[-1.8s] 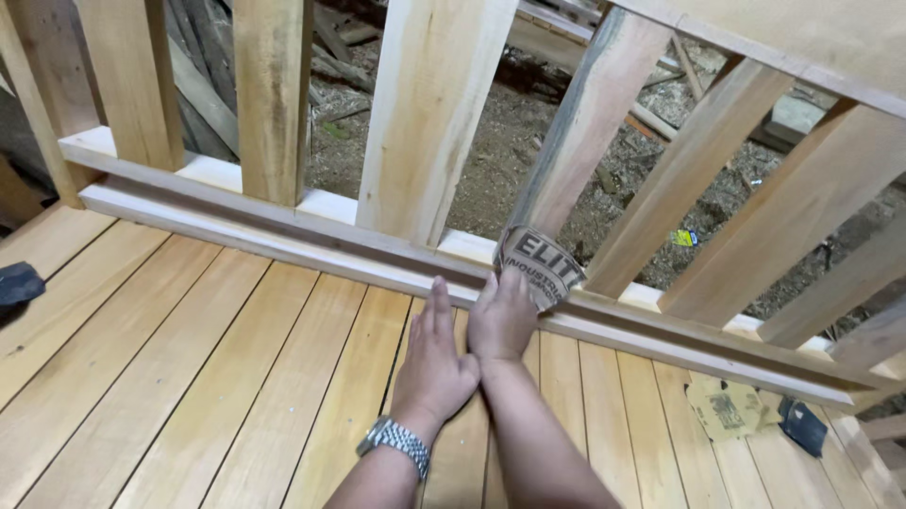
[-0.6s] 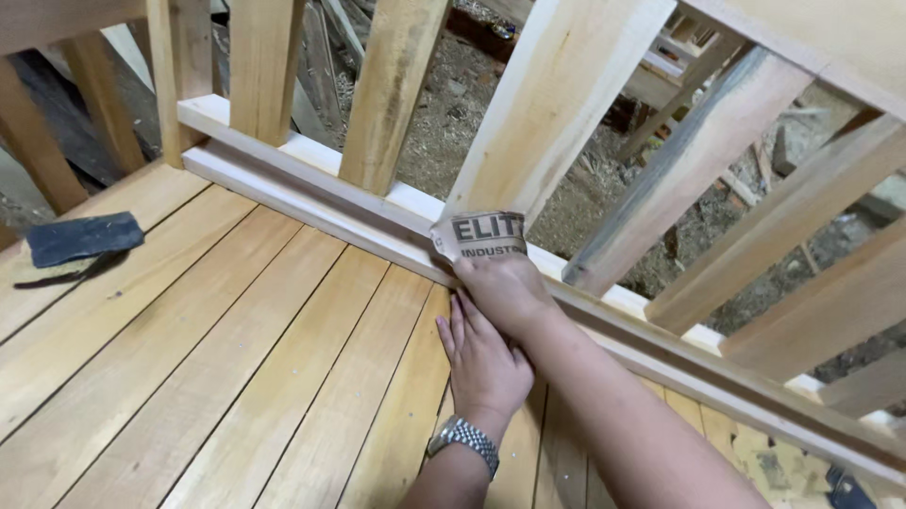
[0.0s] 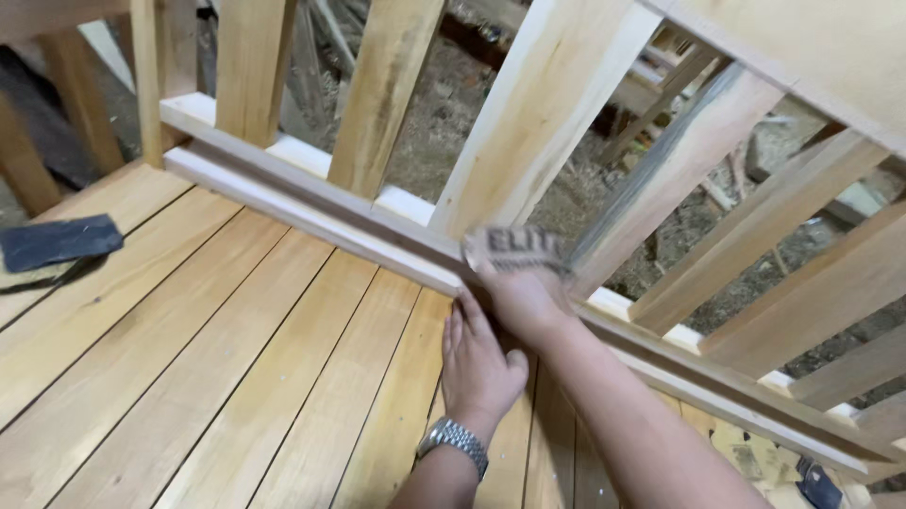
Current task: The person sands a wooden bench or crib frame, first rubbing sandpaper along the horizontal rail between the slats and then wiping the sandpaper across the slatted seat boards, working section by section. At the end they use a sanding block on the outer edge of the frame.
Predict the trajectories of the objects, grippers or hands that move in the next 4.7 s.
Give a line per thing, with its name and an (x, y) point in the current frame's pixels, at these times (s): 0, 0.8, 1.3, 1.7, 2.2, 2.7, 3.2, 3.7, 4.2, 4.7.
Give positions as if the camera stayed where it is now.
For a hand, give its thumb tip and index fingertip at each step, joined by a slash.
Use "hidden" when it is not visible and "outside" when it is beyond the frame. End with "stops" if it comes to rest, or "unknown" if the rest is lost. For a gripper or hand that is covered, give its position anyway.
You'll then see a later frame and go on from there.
maroon sandpaper sheet with ELITE printed backing: (515, 253) (695, 377) (630, 390) (594, 376) (586, 368) (598, 373) (709, 426) (729, 426) (677, 411) (683, 414)
left hand: (511, 350)/(455, 292) (507, 363)/(463, 293) (508, 367)/(476, 296) (497, 369)/(468, 301) (526, 389)/(524, 323) (551, 401)/(542, 329) (598, 415)/(565, 336) (580, 411)/(569, 341) stops
right hand: (487, 281)/(468, 249) (662, 388)/(655, 378) (607, 420)/(608, 380) (579, 403)/(565, 356) (544, 356)/(560, 343) (565, 356)/(579, 349) (667, 390)/(678, 382) (698, 401)/(716, 390) (644, 395)/(651, 381) (648, 393)/(663, 380)

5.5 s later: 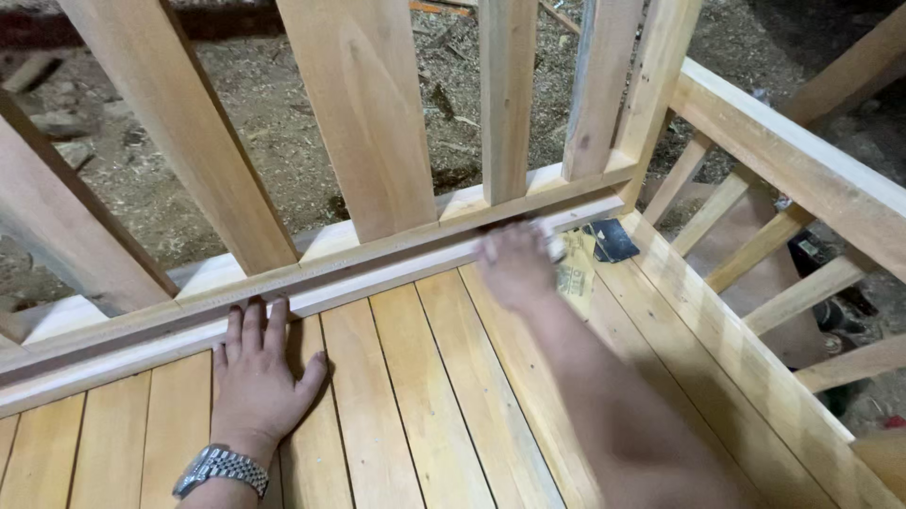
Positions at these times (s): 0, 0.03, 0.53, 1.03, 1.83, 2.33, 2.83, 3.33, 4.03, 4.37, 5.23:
maroon sandpaper sheet with ELITE printed backing: (521, 246) (536, 241) (403, 276) (534, 236) (478, 256) (507, 253) (521, 249) (570, 229) (516, 248) (533, 248) (581, 222)
right hand: (476, 249)/(493, 238) (493, 242)/(509, 235) (364, 296)/(379, 263) (481, 234)/(508, 217) (430, 281)/(457, 240) (462, 253)/(495, 225) (469, 238)/(528, 224) (513, 212)/(581, 204) (468, 261)/(525, 229) (506, 271)/(535, 232) (528, 232)/(582, 224)

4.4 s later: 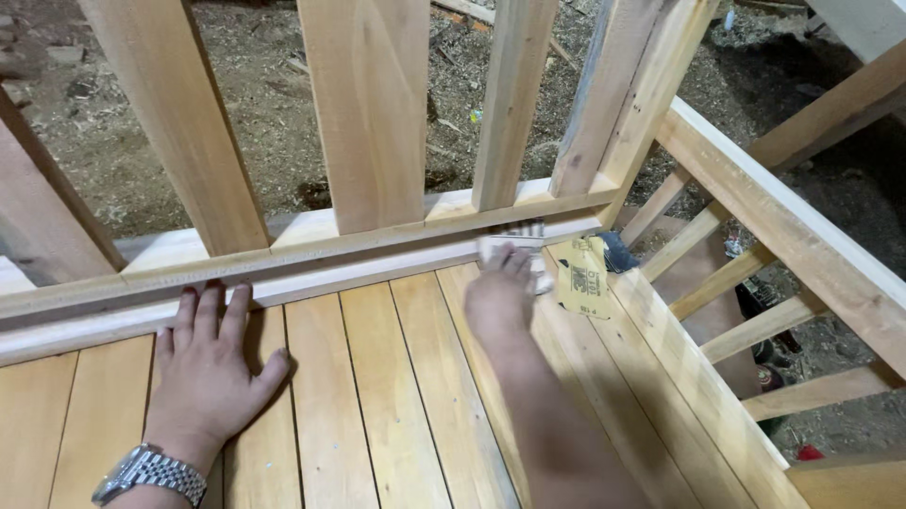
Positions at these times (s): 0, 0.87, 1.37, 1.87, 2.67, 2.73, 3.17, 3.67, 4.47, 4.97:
maroon sandpaper sheet with ELITE printed backing: (515, 257) (562, 238) (556, 252) (567, 240) (544, 253) (543, 255) (547, 255) (528, 261) (361, 297) (335, 294)
left hand: (284, 355)/(239, 284) (287, 355)/(240, 283) (286, 354)/(239, 283) (287, 352)/(241, 277) (288, 351)/(243, 276) (288, 351)/(243, 276) (288, 351)/(243, 278) (287, 349)/(240, 275) (288, 340)/(247, 280) (91, 420)/(50, 352)
right hand: (487, 277)/(518, 242) (510, 242)/(562, 240) (474, 251)/(519, 248) (527, 221)/(536, 240) (554, 211)/(533, 242) (552, 213)/(532, 242) (540, 227)/(530, 240) (519, 225)/(500, 241) (363, 264)/(355, 276) (311, 266)/(299, 291)

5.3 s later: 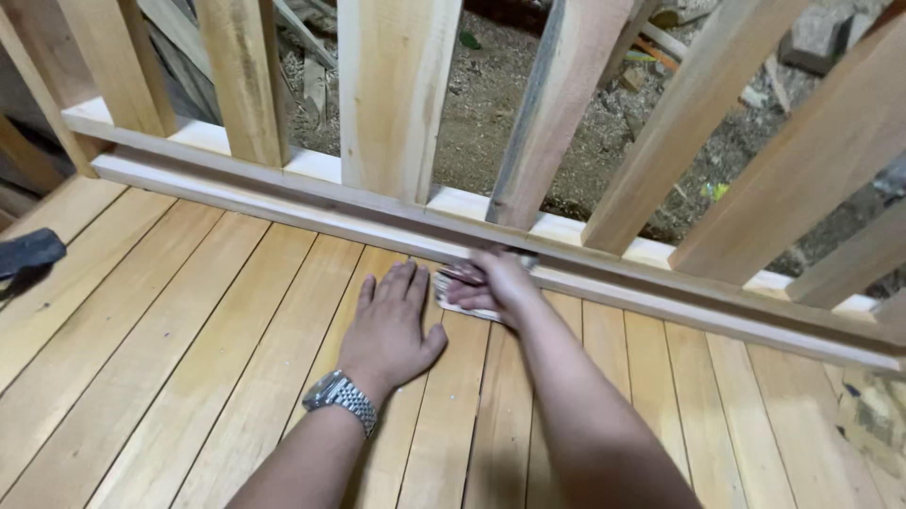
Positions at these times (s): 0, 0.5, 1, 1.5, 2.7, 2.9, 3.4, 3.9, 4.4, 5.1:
maroon sandpaper sheet with ELITE printed backing: (474, 286) (450, 271) (534, 294) (546, 293) (476, 330) (447, 275) (358, 235) (528, 282) (555, 286) (427, 254)
left hand: (438, 328)/(416, 266) (448, 330)/(407, 265) (453, 331)/(422, 255) (455, 329)/(416, 250) (432, 277)/(458, 283) (421, 269)/(431, 261) (380, 260)/(383, 225) (524, 291)/(530, 267) (553, 301)/(570, 277) (439, 267)/(444, 248)
right hand: (480, 254)/(467, 270) (448, 236)/(435, 261) (531, 254)/(517, 268) (545, 253)/(531, 271) (503, 346)/(495, 322) (490, 293)/(486, 287) (536, 328)/(554, 292) (526, 339)/(563, 301) (529, 341)/(556, 316) (533, 323)/(561, 274)

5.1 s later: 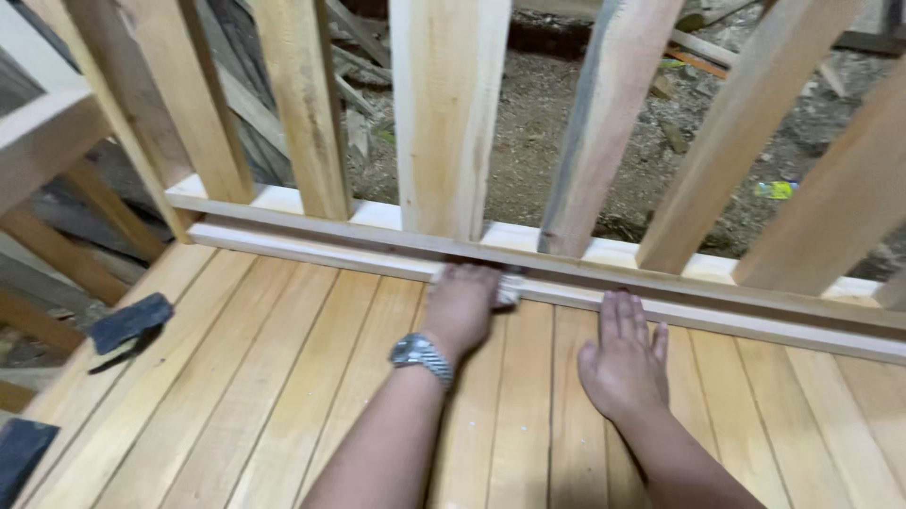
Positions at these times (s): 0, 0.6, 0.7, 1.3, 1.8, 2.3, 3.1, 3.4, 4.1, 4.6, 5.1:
maroon sandpaper sheet with ELITE printed backing: (478, 284) (382, 266) (343, 258) (310, 254) (284, 248) (251, 239) (317, 257) (285, 247) (421, 272) (361, 269) (534, 381)
left hand: (491, 296)/(494, 277) (407, 276)/(405, 257) (375, 266)/(372, 249) (341, 264)/(346, 256) (310, 255)/(312, 240) (282, 253)/(290, 237) (312, 257)/(320, 243) (311, 249)/(317, 243) (432, 282)/(438, 263) (391, 281)/(405, 256) (502, 355)/(513, 340)
right hand: (591, 346)/(615, 294) (593, 340)/(616, 291) (594, 339)/(616, 291) (601, 342)/(624, 295) (597, 333)/(629, 296) (422, 300)/(440, 257) (427, 300)/(440, 257) (428, 299)/(440, 257) (448, 298)/(467, 255) (511, 339)/(527, 287) (587, 372)/(565, 352)

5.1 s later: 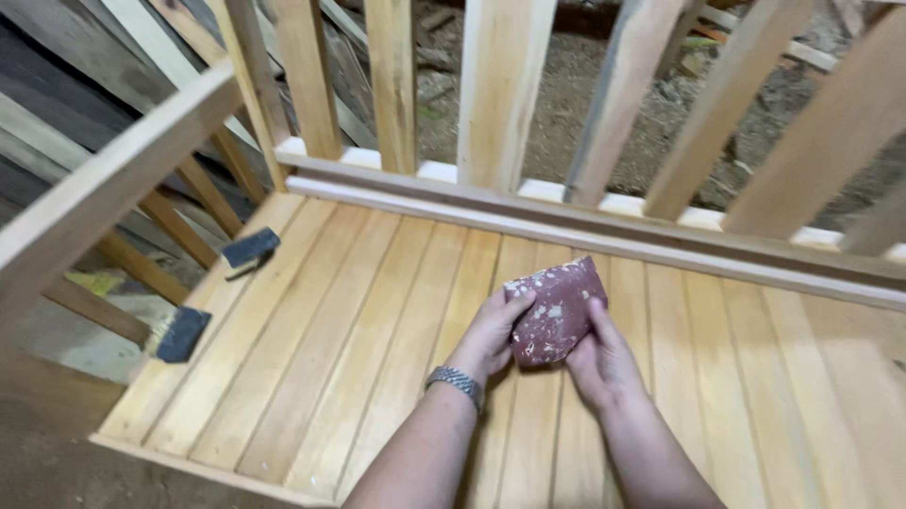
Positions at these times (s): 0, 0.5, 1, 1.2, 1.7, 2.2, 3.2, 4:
maroon sandpaper sheet with ELITE printed backing: (553, 311) (619, 426) (611, 473) (613, 393) (620, 467) outside (678, 402) outside
left hand: (529, 287)/(537, 279) (537, 423)/(515, 366) (533, 419)/(515, 362) (534, 420)/(515, 364) (547, 413)/(517, 355) (548, 417)/(519, 355) (616, 443)/(600, 383) (617, 442)/(596, 378)
right hand: (596, 304)/(580, 292) (616, 456)/(604, 431) (553, 492)/(578, 424) (567, 393)/(592, 346) (573, 462)/(598, 404) (582, 501)/(612, 441) (630, 401)/(666, 360) outside/(707, 504)

